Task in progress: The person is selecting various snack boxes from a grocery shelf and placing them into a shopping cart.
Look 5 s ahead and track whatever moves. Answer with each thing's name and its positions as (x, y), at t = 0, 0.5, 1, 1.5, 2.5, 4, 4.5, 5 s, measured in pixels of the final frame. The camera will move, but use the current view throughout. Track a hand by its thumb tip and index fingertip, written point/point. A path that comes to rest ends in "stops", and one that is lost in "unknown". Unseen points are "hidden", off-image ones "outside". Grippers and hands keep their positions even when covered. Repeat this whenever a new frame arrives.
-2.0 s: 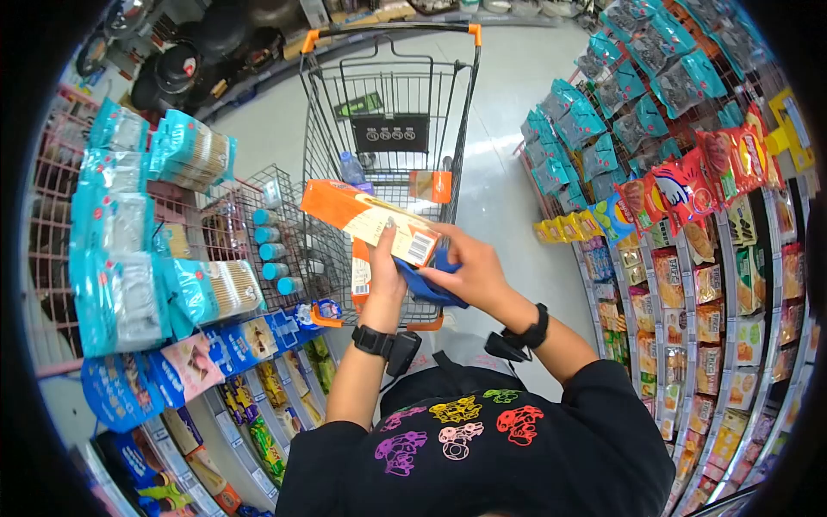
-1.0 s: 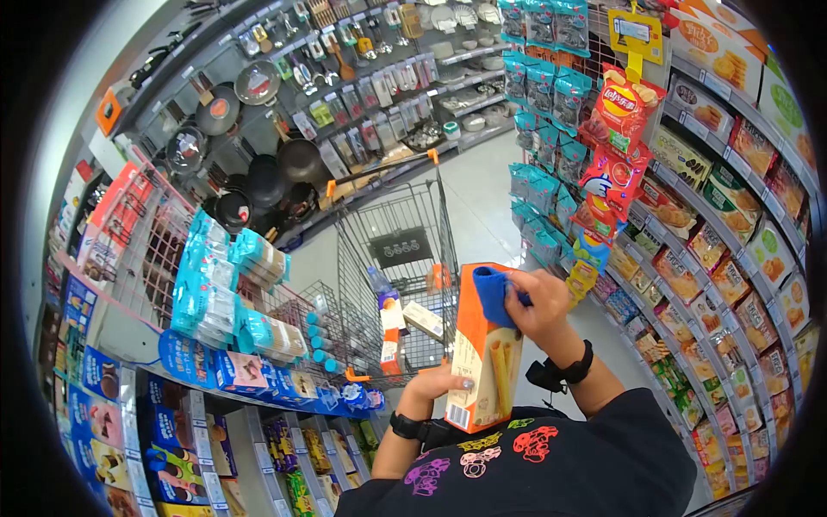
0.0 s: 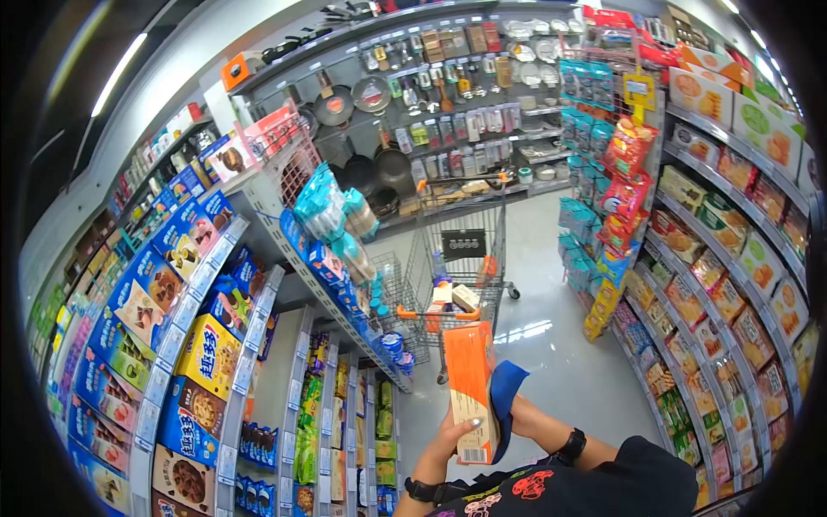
orange egg roll box: (472, 392) (659, 373) (686, 347) (660, 336) (687, 339) (669, 337) (658, 346) (682, 314)
blue cloth: (505, 394) (638, 404) (680, 380) (663, 366) (727, 336) hidden hidden hidden
left hand: (477, 422)/(472, 395) (649, 387)/(662, 350) (671, 374)/(677, 366) (659, 352)/(646, 328) (645, 368)/(657, 335) (735, 379)/(756, 374) (713, 480)/(755, 435) (642, 511)/(702, 497)
right hand: (490, 389)/(477, 385) (634, 388)/(614, 383) (687, 364)/(677, 340) (668, 353)/(674, 320) (722, 328)/(726, 315) (666, 375)/(652, 356) (655, 381)/(647, 359) (659, 375)/(655, 353)

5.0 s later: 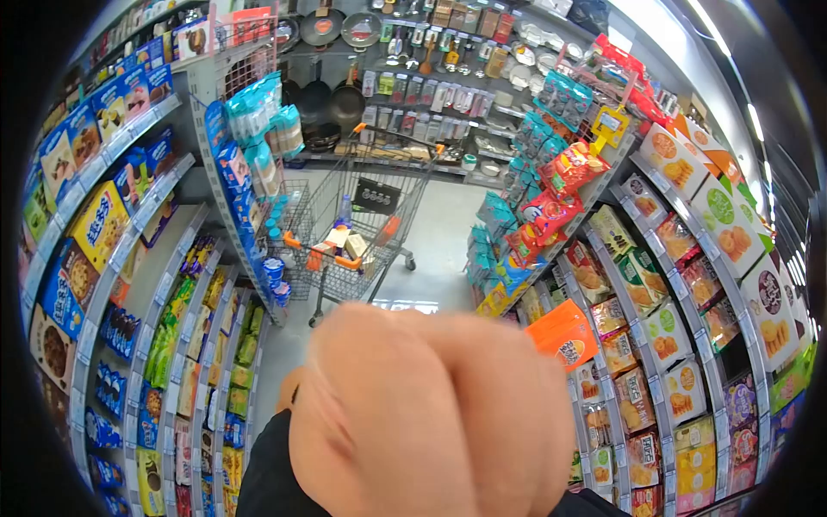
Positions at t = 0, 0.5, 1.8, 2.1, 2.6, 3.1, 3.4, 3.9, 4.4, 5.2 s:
orange egg roll box: (558, 339) (525, 347) (532, 352) (529, 353) (483, 302) (463, 325) (446, 316) (451, 343) (430, 343) (294, 316)
blue cloth: hidden hidden hidden (464, 428) (501, 354) (514, 332) (490, 335) (463, 405) (434, 422) (308, 406)
left hand: outside outside outside (558, 485)/(601, 458) (504, 351)/(448, 279) (472, 366)/(463, 311) (456, 376)/(449, 318) (478, 388)/(473, 335) (433, 386)/(433, 336) (308, 390)/(322, 366)
right hand: (512, 390)/(516, 367) (513, 390)/(518, 370) (499, 381)/(501, 366) (508, 384)/(510, 369) (471, 358)/(504, 329) (513, 351)/(523, 305) (492, 350)/(496, 313) (479, 361)/(462, 356) (468, 358)/(438, 358) (331, 355)/(324, 329)

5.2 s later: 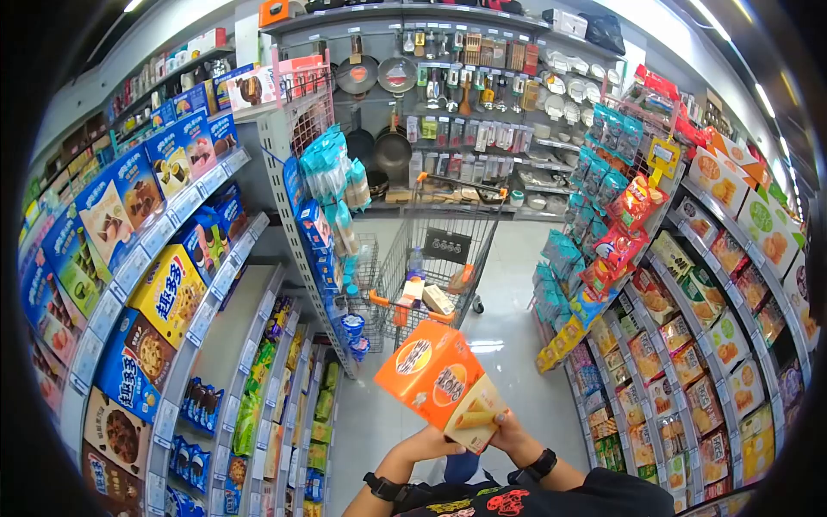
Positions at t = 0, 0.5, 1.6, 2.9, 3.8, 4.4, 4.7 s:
orange egg roll box: (442, 385) (470, 380) (600, 328) (438, 287) (416, 288) (419, 310) (419, 310)
blue cloth: (461, 465) (430, 455) (580, 340) (436, 288) (430, 283) (452, 313) (458, 321)
left hand: (460, 451)/(472, 427) (455, 436)/(459, 404) (580, 328)/(580, 327) (429, 269)/(428, 282) (432, 273)/(418, 270) (441, 301)/(434, 312) (451, 302)/(441, 311)
right hand: (496, 417)/(475, 392) (462, 438)/(479, 378) (607, 340)/(601, 332) (430, 283)/(426, 288) (425, 293)/(429, 300) (429, 292)/(441, 294) (428, 292)/(438, 290)

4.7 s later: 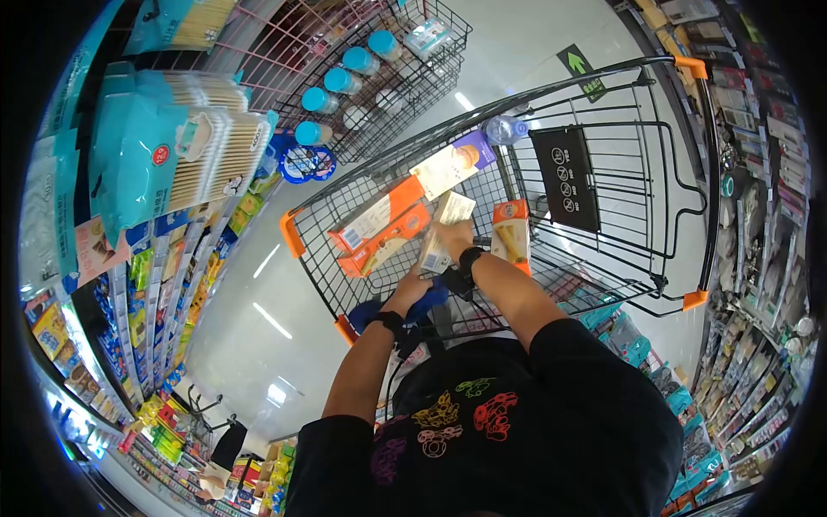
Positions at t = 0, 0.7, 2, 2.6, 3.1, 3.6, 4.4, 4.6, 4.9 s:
blue cloth: (403, 311) (414, 319) outside outside outside outside outside outside outside
purple and cream cake box: (446, 231) (452, 246) (323, 482) (332, 458) (340, 458) (340, 463) (345, 482) (352, 480) (357, 482)
left hand: (431, 284)/(420, 260) (422, 307)/(406, 272) outside outside (349, 510)/outside (330, 513)/(296, 503) outside/(282, 514) unknown
right hand: (434, 224)/(462, 224) (452, 268)/(457, 255) outside (344, 501)/(338, 488) (341, 503)/(336, 488) (348, 510)/(339, 495) outside/(324, 511) outside/(329, 506) outside/(336, 511)

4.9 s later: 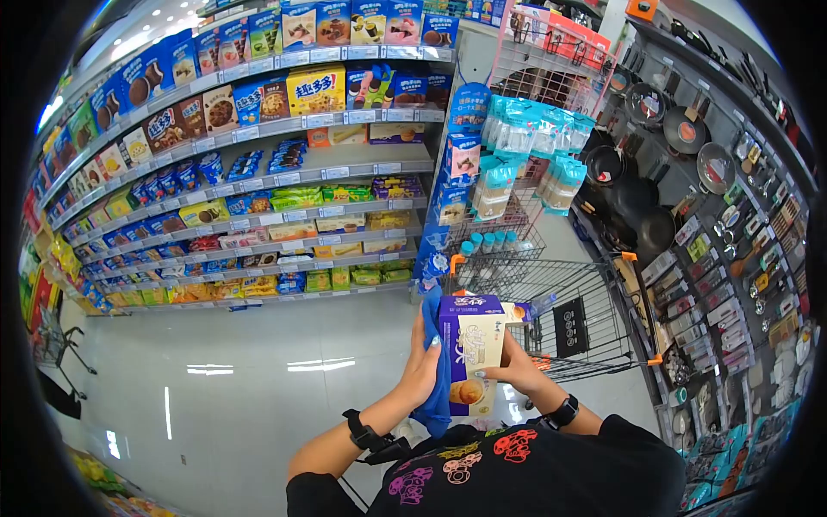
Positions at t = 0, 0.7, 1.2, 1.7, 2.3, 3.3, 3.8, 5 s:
blue cloth: (435, 366) (461, 410) (420, 364) (421, 359) (458, 369) (448, 364) (415, 362) (417, 340)
purple and cream cake box: (472, 355) (484, 349) (453, 355) (471, 356) (508, 349) (498, 283) (426, 262) (417, 244)
left hand: (437, 340)/(427, 311) (452, 351)/(472, 348) (379, 369)/(404, 323) (468, 425)/(434, 355) (446, 378)/(446, 343) (447, 326)/(460, 336) (402, 319)/(413, 316) (383, 290)/(402, 284)
right hand: (481, 374)/(482, 323) (502, 369)/(505, 317) (471, 382)/(471, 323) (479, 378)/(474, 333) (500, 380)/(526, 325) (506, 302)/(504, 265) (452, 275)/(422, 239) (447, 268)/(434, 217)

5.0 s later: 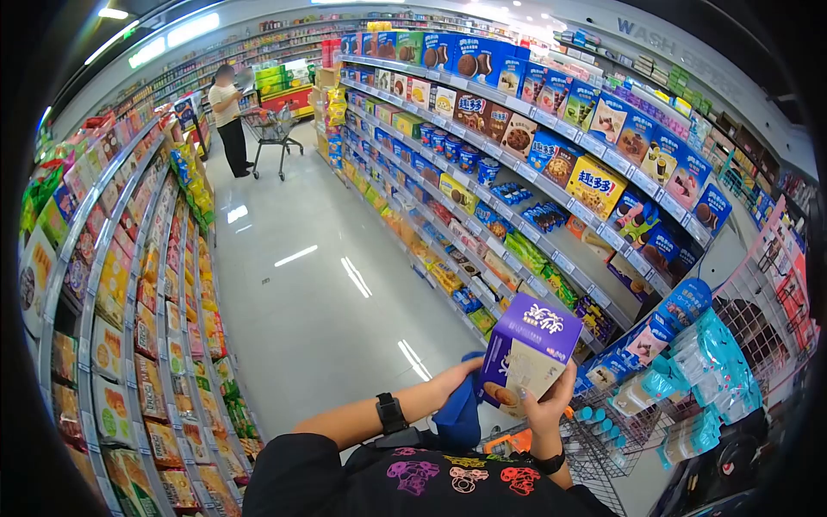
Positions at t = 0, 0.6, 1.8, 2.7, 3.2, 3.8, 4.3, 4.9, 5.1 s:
blue cloth: (460, 407) (464, 353) (488, 342) (437, 363) (425, 365) (385, 397) (375, 347) (418, 358) (419, 399)
purple and cream cake box: (527, 354) (506, 362) (531, 354) (472, 399) (451, 393) (403, 371) (396, 366) (464, 367) (505, 377)
left hand: (485, 359)/(499, 371) (486, 353)/(489, 345) (503, 391)/(502, 345) (450, 332)/(460, 330) (423, 331)/(438, 330) (398, 363)/(415, 366) (381, 355)/(387, 342) (407, 397)/(426, 366) (422, 387)/(440, 397)
right hand: (522, 389)/(558, 352) (522, 373)/(540, 343) (528, 377)/(556, 341) (483, 412)/(491, 370) (464, 406)/(471, 369) (414, 382)/(437, 349) (405, 383)/(421, 359) (467, 384)/(481, 367) (494, 399)/(524, 389)

